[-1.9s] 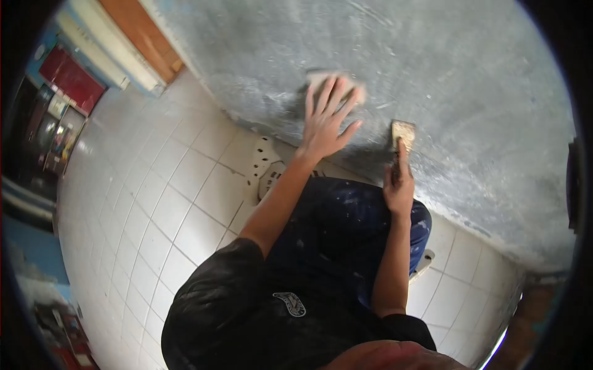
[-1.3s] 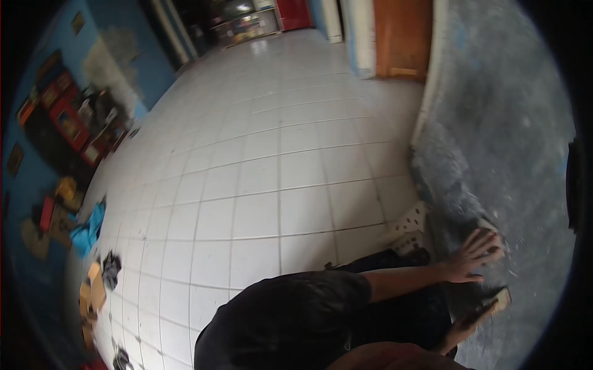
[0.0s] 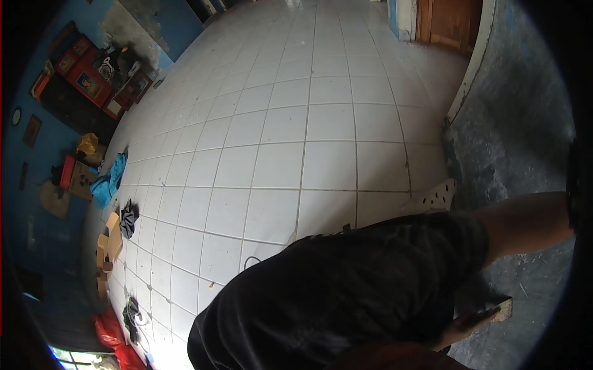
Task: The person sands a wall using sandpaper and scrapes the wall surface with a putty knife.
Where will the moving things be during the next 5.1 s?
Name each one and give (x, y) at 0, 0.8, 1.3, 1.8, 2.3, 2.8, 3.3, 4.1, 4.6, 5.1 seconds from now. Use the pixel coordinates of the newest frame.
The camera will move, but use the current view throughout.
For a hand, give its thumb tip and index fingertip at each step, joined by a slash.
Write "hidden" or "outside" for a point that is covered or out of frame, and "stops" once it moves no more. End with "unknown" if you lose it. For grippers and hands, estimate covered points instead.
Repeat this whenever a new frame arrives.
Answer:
folded sandpaper sheet: hidden hidden (516, 238) (523, 244) (530, 251) hidden (546, 228) (500, 249) stops

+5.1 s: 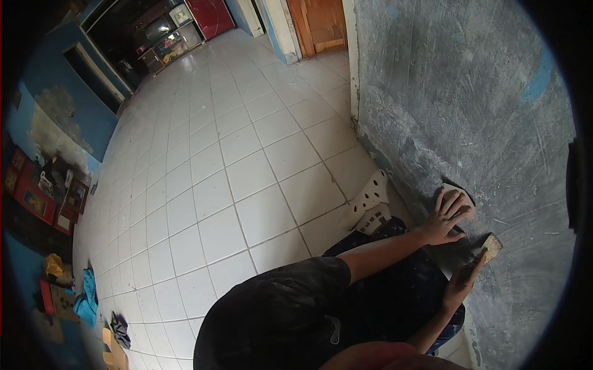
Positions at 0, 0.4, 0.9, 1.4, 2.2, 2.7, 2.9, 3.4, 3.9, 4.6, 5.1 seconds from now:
right hand: (462, 267)/(484, 251) (463, 267)/(484, 252) (462, 270)/(488, 254) (461, 280)/(488, 264) stops

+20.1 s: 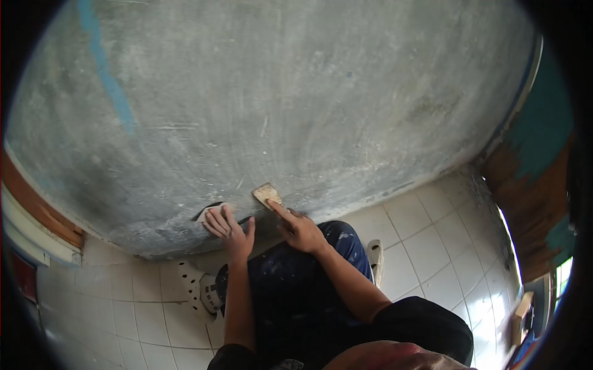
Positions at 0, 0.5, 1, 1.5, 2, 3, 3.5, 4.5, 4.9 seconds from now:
folded sandpaper sheet: (215, 215) (213, 214) (165, 147) (177, 165) (212, 210) (206, 213) (233, 231) (233, 238) (234, 238)
putty knife with orange handle: (273, 203) (273, 205) (272, 205) (272, 204) (272, 204) (260, 217) (247, 222) (236, 223) (238, 223)
left hand: (251, 218)/(222, 206) (247, 218)/(220, 204) (222, 156)/(183, 135) (231, 180)/(195, 157) (248, 222)/(224, 205) (221, 216)/(212, 212) (228, 223)/(236, 229) (217, 215)/(235, 215) (218, 214)/(234, 214)
right hand: (283, 228)/(273, 200) (282, 229)/(272, 200) (282, 227)/(270, 199) (280, 229)/(269, 200) (279, 228)/(268, 200) (266, 232)/(261, 205) (256, 235)/(253, 210) (254, 246)/(250, 221) (257, 247)/(254, 222)

